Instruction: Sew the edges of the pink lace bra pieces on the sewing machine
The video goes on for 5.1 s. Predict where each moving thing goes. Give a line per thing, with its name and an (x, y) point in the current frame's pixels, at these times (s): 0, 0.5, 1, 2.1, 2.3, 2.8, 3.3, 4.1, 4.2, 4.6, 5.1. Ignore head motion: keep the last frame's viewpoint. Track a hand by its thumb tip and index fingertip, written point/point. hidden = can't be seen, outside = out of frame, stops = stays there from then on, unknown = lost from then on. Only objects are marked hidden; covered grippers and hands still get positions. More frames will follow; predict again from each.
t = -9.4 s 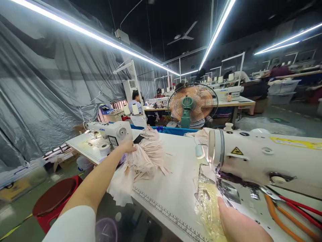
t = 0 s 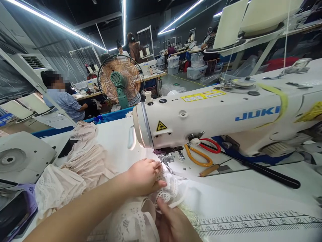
pink lace bra piece: (146, 207) (152, 202) (151, 198) (147, 174) (146, 171) (143, 195) (141, 185) (139, 186) (137, 188) (142, 182) (153, 190)
left hand: (165, 185)/(161, 172) (165, 187)/(163, 171) (161, 181)/(159, 164) (161, 211)/(160, 203) (162, 204)/(165, 192) (157, 180)/(163, 178) (154, 166)/(159, 166) (148, 176)/(148, 175) (149, 175)/(147, 176) (144, 163)/(144, 164) (150, 178)/(153, 172)
right hand: (161, 195)/(146, 193) (157, 197)/(145, 194) (156, 197)/(143, 207) (173, 181)/(171, 186) (172, 186)/(171, 191) (174, 181)/(165, 180) (174, 179)/(164, 176) (173, 180)/(166, 179) (170, 187)/(162, 182) (151, 194)/(150, 197) (165, 185)/(167, 194)

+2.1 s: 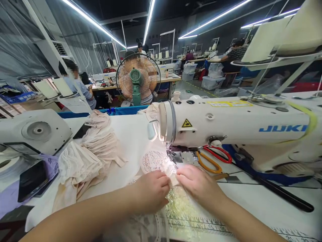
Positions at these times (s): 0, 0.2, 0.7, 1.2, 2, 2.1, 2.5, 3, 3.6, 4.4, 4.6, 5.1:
pink lace bra piece: (157, 167) (156, 164) (151, 184) (149, 176) (148, 176) (147, 177) (152, 172) (161, 182) (162, 180) (162, 168) (162, 167) (160, 158)
left hand: (168, 200)/(167, 194) (168, 195)/(172, 185) (166, 173)/(171, 174) (164, 161)/(167, 162) (157, 169)/(157, 168) (159, 168)/(157, 168) (156, 157)/(155, 157) (158, 171)/(161, 167) (160, 166)/(165, 164) (168, 186)/(158, 161) (163, 188)/(155, 157) (159, 171)/(155, 146)
right hand: (182, 177)/(179, 182) (180, 181)/(179, 186) (183, 177)/(173, 175) (183, 176)/(173, 172) (183, 176)/(176, 174) (180, 181)/(173, 175) (161, 184)/(158, 187) (174, 179)/(175, 187) (177, 176)/(173, 176) (186, 188)/(178, 186) (188, 191)/(175, 180) (183, 184)/(171, 164)

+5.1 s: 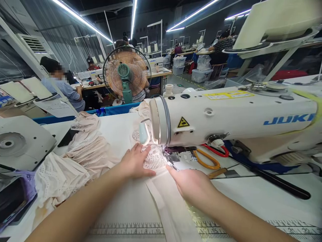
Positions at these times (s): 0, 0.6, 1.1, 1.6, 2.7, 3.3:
pink lace bra piece: (156, 160) (156, 158) (151, 155) (151, 150) (150, 141) (148, 139)
left hand: (156, 175)/(149, 147) (153, 166)/(150, 147) (175, 208)/(166, 172) unknown
right hand: (182, 187)/(168, 165) (192, 194)/(172, 174) (196, 222)/(183, 217) (199, 213)/(185, 209) (191, 191)/(169, 172) (189, 192)/(167, 165)

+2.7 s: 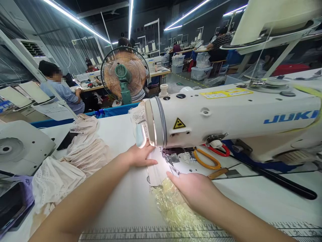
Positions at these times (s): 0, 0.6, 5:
left hand: (156, 162)/(156, 149) (163, 180)/(163, 176) unknown
right hand: (191, 193)/(169, 173) (189, 194)/(166, 167) unknown

